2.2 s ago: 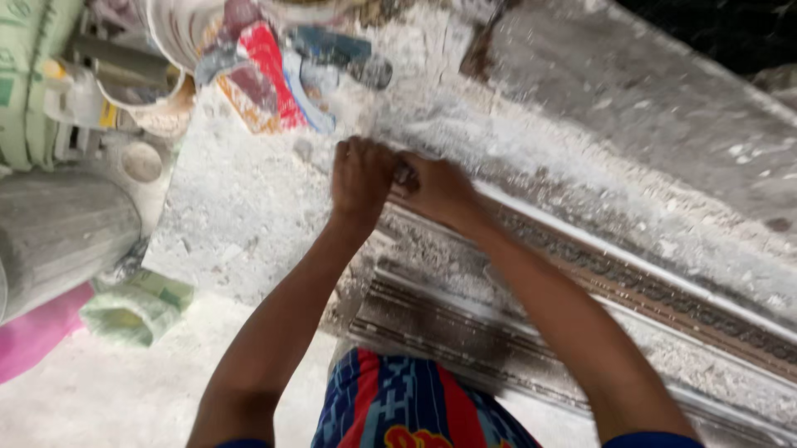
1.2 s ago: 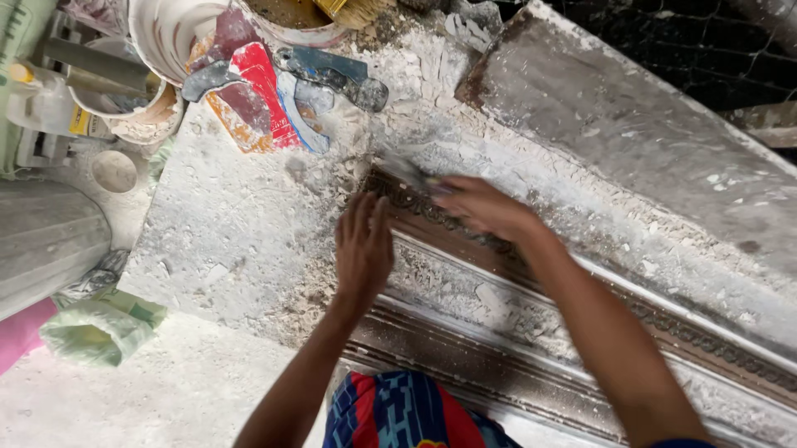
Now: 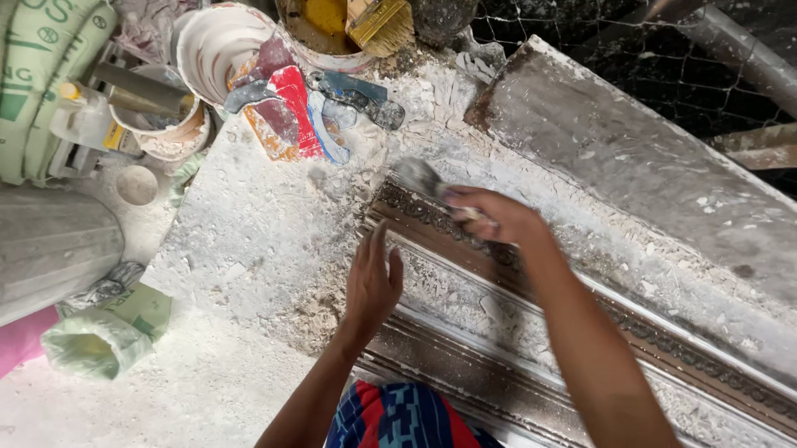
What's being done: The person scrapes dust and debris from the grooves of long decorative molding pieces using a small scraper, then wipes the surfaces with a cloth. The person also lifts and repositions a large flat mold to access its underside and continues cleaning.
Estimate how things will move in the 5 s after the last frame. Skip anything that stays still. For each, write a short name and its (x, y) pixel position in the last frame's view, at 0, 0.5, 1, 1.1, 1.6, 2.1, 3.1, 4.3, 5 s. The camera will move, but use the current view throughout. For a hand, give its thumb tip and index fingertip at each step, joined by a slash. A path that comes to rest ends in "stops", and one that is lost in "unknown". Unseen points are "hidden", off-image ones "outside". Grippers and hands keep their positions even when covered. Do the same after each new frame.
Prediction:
small metal scraper with purple handle: (441, 192) (387, 216) (367, 161) (360, 149) (398, 182) (491, 240) (551, 288) (539, 268) (518, 273)
left hand: (395, 249)/(380, 222) (376, 220)/(389, 218) (351, 163)/(353, 154) (351, 154)/(349, 136) (386, 189)/(387, 173) (480, 245)/(491, 244) (510, 279)/(532, 284) (519, 285)/(533, 262) (498, 268)/(520, 266)
right hand: (453, 203)/(441, 191) (391, 203)/(382, 193) (589, 356)/(594, 338) (600, 362)/(615, 351) (573, 362)/(599, 360) (572, 366)/(597, 362) (577, 360)/(602, 360) (593, 375)/(614, 367) (569, 362)/(597, 356)

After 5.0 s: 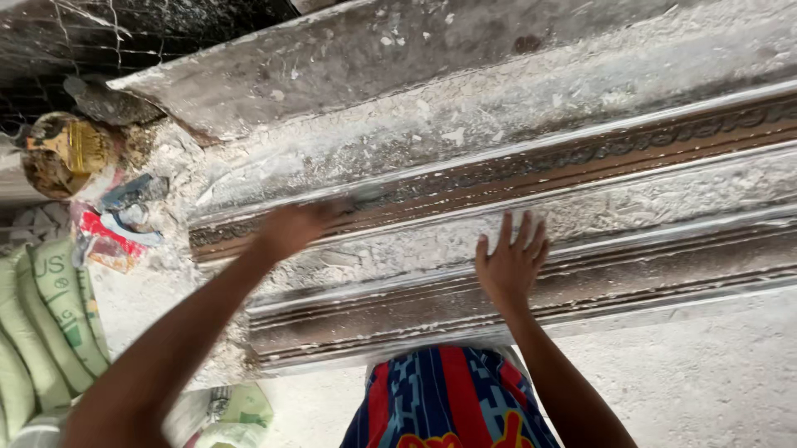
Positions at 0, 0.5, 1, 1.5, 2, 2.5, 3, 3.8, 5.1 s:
small metal scraper with purple handle: (347, 204) (288, 206) (240, 222) (354, 185) (394, 171) (461, 155) (382, 202) (554, 155) (468, 143)
left hand: (322, 215)/(345, 198) (270, 216)/(297, 192) (227, 235)/(246, 211) (353, 204)/(348, 196) (384, 188)/(381, 177) (439, 181)/(444, 170) (366, 211)/(394, 191) (540, 174)/(549, 161) (460, 153)/(454, 151)
right hand: (484, 236)/(513, 211) (542, 220)/(564, 192) (554, 215)/(568, 190) (568, 217)/(581, 190) (570, 218)/(587, 189) (565, 225)/(584, 201) (550, 231)/(577, 205) (549, 224)/(574, 199) (715, 259)/(725, 239)

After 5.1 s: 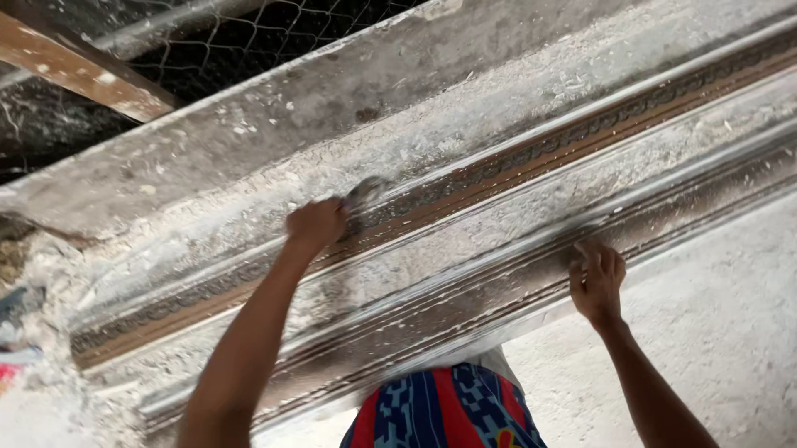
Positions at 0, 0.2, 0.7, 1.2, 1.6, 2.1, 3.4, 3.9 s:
small metal scraper with purple handle: (350, 200) (443, 159) (412, 173) (343, 224) (528, 142) (437, 162) (570, 103) (449, 152)
left hand: (342, 210)/(340, 209) (437, 172)/(430, 176) (410, 180)/(399, 183) (330, 226)/(349, 208) (521, 152)/(517, 151) (429, 173)/(422, 178) (555, 116)/(555, 114) (462, 154)/(448, 153)
right hand: (575, 261)/(578, 243) (576, 201)/(580, 178) (561, 201)/(571, 175) (565, 197)/(574, 173) (572, 188)/(578, 166) (569, 190)/(576, 168) (548, 204)/(557, 177) (667, 159)/(667, 136)

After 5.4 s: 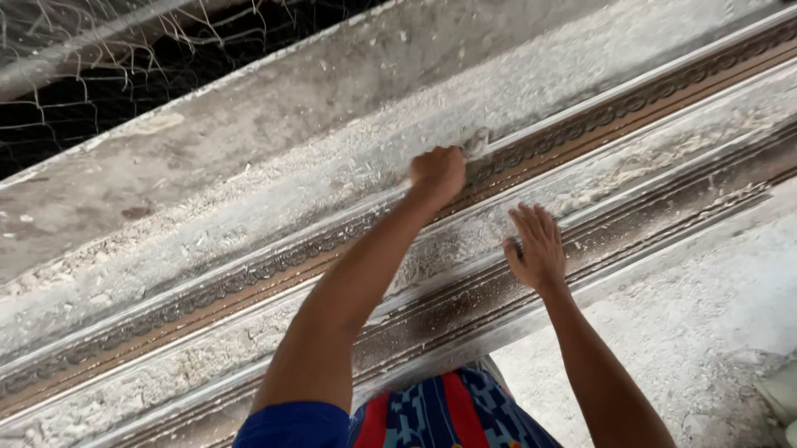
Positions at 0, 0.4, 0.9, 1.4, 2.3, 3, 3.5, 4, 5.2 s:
small metal scraper with purple handle: (464, 152) (340, 204) (379, 199) (483, 154) (362, 190) (329, 212) (527, 125) (531, 122) (535, 143)
left hand: (457, 159)/(452, 162) (342, 214)/(341, 208) (362, 225)/(385, 186) (478, 154)/(477, 150) (362, 203)/(363, 190) (335, 216)/(328, 204) (520, 132)/(520, 125) (528, 129)/(521, 137) (540, 155)/(553, 128)
right hand: (506, 238)/(514, 209) (502, 242)/(509, 212) (504, 236)/(510, 207) (506, 236)/(511, 209) (587, 194)/(593, 169) (604, 182)/(606, 151) (606, 183)/(610, 152) (605, 186)/(612, 156) (585, 194)/(592, 161)

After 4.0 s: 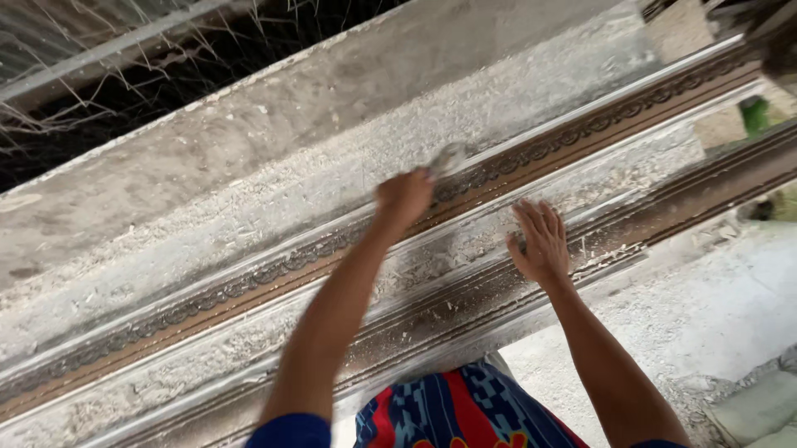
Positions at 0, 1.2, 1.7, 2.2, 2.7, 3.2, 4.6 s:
small metal scraper with purple handle: (433, 171) (420, 200) (359, 200) (441, 169) (542, 126) (479, 152) (620, 109)
left hand: (428, 179)/(426, 184) (426, 211)/(439, 184) (361, 206)/(359, 198) (439, 175)/(443, 171) (541, 132)/(527, 146) (482, 162)/(472, 162) (615, 123)/(604, 129)
right hand: (509, 234)/(516, 203) (489, 241)/(498, 208) (597, 191)/(603, 162) (624, 174)/(633, 141) (625, 174)/(633, 144) (621, 178)/(631, 147) (601, 184)/(612, 152)

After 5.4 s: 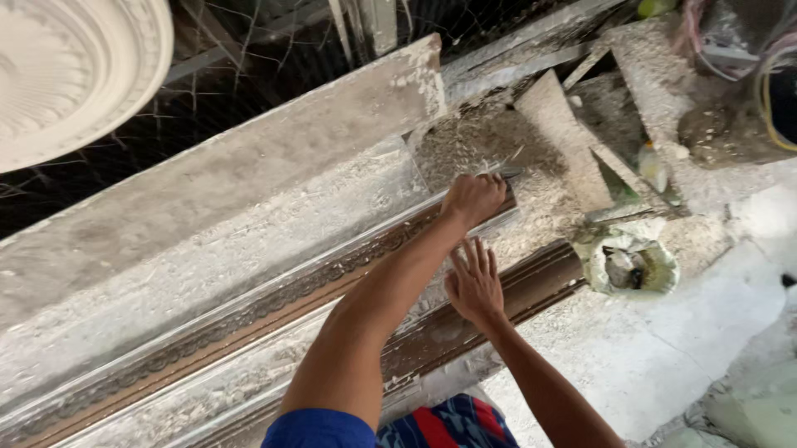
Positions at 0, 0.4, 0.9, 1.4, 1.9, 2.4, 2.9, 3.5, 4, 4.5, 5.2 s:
small metal scraper with purple handle: (501, 175) (317, 256) (425, 202) (387, 217) (443, 195) (381, 218) (295, 400) outside outside outside outside
left hand: (494, 195)/(487, 201) (309, 270)/(312, 253) (421, 209)/(420, 203) (384, 227)/(391, 209) (437, 206)/(428, 205) (371, 229)/(367, 229) (301, 413)/(286, 404) outside outside outside outside
right hand: (449, 275)/(452, 245) (444, 282)/(450, 248) (450, 275)/(453, 242) (445, 279)/(452, 245) (444, 280)/(450, 247) (443, 274)/(449, 242) (452, 268)/(455, 241) outside outside outside outside

